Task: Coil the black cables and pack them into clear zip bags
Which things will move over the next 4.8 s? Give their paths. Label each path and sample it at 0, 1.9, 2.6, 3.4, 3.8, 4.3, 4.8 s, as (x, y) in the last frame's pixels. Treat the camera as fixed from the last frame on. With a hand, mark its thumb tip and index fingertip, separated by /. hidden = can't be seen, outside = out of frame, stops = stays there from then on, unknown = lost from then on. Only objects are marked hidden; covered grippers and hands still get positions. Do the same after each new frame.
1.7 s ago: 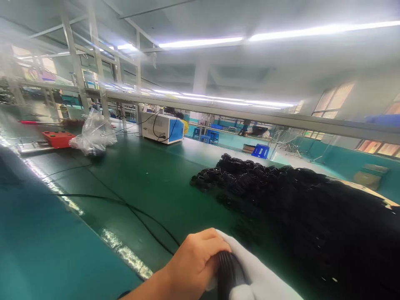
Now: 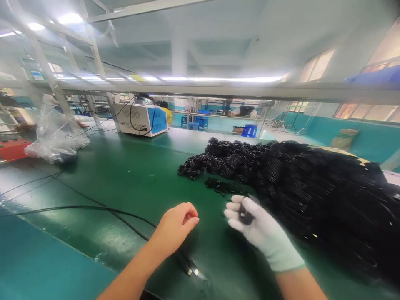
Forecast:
black cable: (246, 212) (217, 234) (237, 230) (224, 233) (217, 232) (219, 226) (212, 231)
left hand: (196, 219)/(196, 224) (217, 270)/(221, 225) (208, 239)/(212, 233) (213, 228)/(234, 220) (209, 218)/(221, 215) (209, 216)/(220, 207) (214, 214)/(212, 217)
right hand: (243, 201)/(235, 202) (210, 256)/(208, 211) (232, 262)/(223, 227) (219, 258)/(210, 247) (224, 224)/(204, 235) (226, 208)/(207, 223) (215, 215)/(202, 220)

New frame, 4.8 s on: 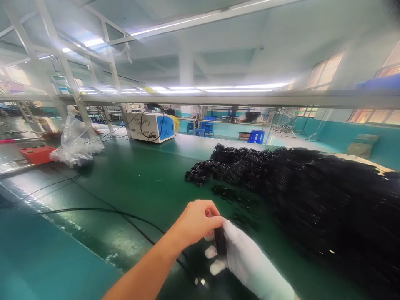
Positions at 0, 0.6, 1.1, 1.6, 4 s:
black cable: (220, 239) (219, 231) (216, 235) (217, 235) hidden
black cable: (116, 212) (116, 212) (116, 212) (116, 212) (139, 231)
left hand: (222, 222)/(220, 224) (219, 236)/(214, 237) (204, 230)/(214, 219) (205, 225)/(216, 221) (164, 244)/(169, 241)
right hand: (223, 222)/(210, 227) (217, 246)/(211, 230) (217, 252)/(209, 232) (218, 245)/(209, 230) (212, 244)/(214, 226)

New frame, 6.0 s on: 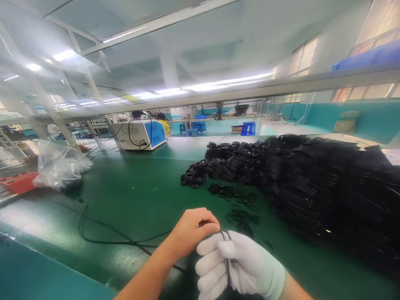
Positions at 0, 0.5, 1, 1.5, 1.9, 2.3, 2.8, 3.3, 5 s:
black cable: (226, 254) (225, 262) (230, 240) (220, 264) (225, 244) (224, 247) (213, 275) (227, 238) outside
left hand: (215, 227)/(218, 234) (218, 253)/(212, 254) (197, 241)/(202, 245) (216, 261)/(210, 257) unknown
right hand: (225, 246)/(216, 254) (222, 254)/(218, 259) (232, 225)/(224, 226) (217, 257)/(207, 258) (226, 228)/(216, 225) (215, 236)/(208, 230) (211, 268)/(205, 264) (224, 218)/(215, 212) outside

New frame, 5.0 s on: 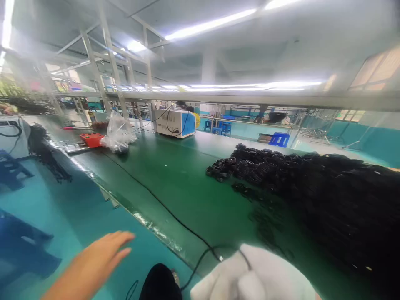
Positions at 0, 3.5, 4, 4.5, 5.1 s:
black cable: (222, 250) (239, 244) (229, 267) (233, 257) (227, 270)
right hand: (244, 286)/outside (239, 225)/(227, 215) (242, 273)/(229, 263) (230, 237)/(219, 228) (231, 255)/(221, 247)

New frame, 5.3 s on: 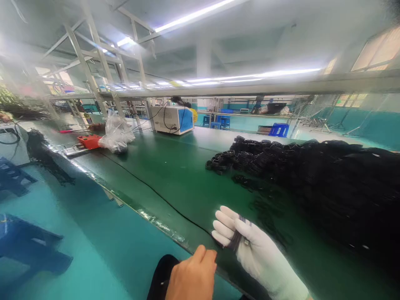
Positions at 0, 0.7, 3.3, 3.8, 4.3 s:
black cable: (237, 238) (224, 267) (231, 270) (226, 268) (225, 261)
left hand: (203, 264)/(214, 265) (217, 252)/(216, 248) (224, 265)/(235, 253) (220, 257)/(235, 255) (215, 246)/(232, 250)

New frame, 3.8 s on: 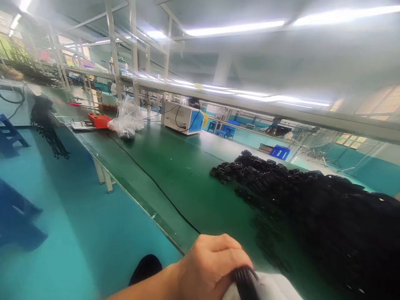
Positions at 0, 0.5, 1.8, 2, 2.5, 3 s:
black cable: (246, 283) (244, 275) (253, 241) (254, 240) (252, 247) (252, 244)
left hand: (241, 270)/(256, 271) (234, 257)/(251, 265) (240, 253)/(242, 247) (246, 261)/(245, 259) (239, 233)/(245, 236) (240, 230)/(244, 231)

